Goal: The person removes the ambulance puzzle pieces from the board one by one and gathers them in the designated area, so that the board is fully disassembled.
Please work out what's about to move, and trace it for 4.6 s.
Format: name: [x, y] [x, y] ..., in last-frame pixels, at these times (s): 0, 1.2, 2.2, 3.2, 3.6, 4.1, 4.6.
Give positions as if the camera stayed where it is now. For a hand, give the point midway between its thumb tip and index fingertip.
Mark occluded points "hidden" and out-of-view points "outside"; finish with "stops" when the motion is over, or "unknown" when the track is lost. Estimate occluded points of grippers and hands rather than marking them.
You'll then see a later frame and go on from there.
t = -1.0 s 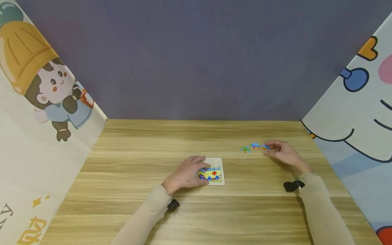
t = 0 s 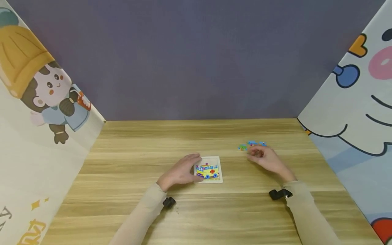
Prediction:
ambulance windshield puzzle piece: [200, 168] [200, 168] [201, 167] [202, 167] [203, 167] [208, 165] [213, 164]
right hand: [249, 155] [208, 171] [203, 171] [202, 171] [204, 169] [209, 167] [216, 165]

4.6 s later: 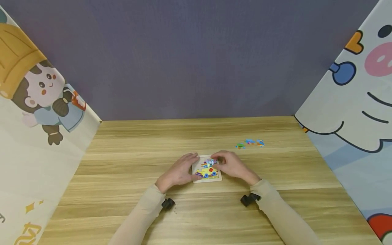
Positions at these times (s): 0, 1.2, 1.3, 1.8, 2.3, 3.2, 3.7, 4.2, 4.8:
ambulance windshield puzzle piece: [211, 163] [230, 156] [231, 156] [240, 154] [244, 153] stops
right hand: [213, 164] [233, 158] [235, 157] [242, 155] [247, 154] [247, 155] [242, 156] [234, 161] [222, 166]

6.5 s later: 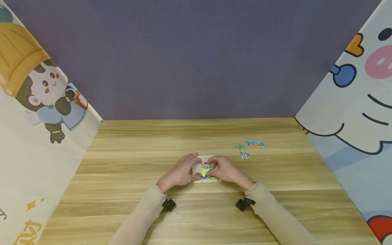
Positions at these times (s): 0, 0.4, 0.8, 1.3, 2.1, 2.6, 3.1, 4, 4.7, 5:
yellow puzzle piece with red siren: [206, 167] [205, 167] [205, 167] [207, 167] [214, 164] [223, 161] [232, 159] [246, 155] [251, 154] [256, 154]
right hand: [208, 171] [207, 170] [206, 171] [207, 171] [215, 166] [224, 163] [233, 161] [249, 157] [254, 156] [258, 155]

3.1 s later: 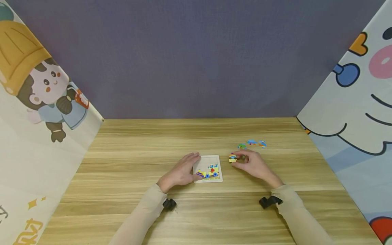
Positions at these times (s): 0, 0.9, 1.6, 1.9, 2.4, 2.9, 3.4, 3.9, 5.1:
yellow puzzle piece with red siren: [233, 159] [247, 155] [253, 154] [257, 154] [257, 154] [256, 154] hidden hidden [256, 154]
right hand: [234, 161] [250, 157] [255, 156] [259, 155] [259, 155] [258, 154] [254, 155] [243, 159] [215, 169]

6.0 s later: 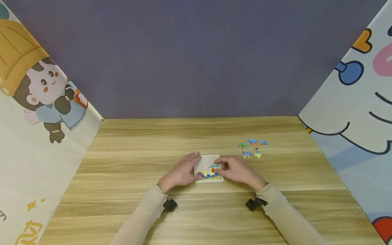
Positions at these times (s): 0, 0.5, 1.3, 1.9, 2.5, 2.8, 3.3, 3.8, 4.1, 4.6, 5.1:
puzzle piece with red cross: [214, 167] [214, 168] [215, 168] [216, 167] [221, 164] [221, 163] [225, 162] [231, 160] [235, 157] [241, 155] [248, 154]
right hand: [216, 170] [217, 171] [216, 172] [218, 171] [223, 166] [224, 166] [228, 165] [234, 163] [238, 160] [243, 158] [251, 156]

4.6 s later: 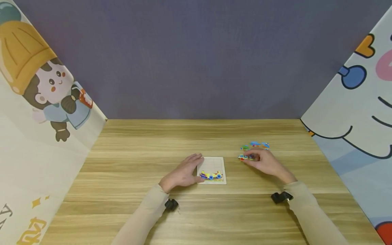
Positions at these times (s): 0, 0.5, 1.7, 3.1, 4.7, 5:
puzzle piece with red cross: [243, 157] [250, 156] [269, 153] [271, 155] stops
right hand: [246, 159] [253, 158] [273, 154] [273, 152] [249, 164] [244, 166]

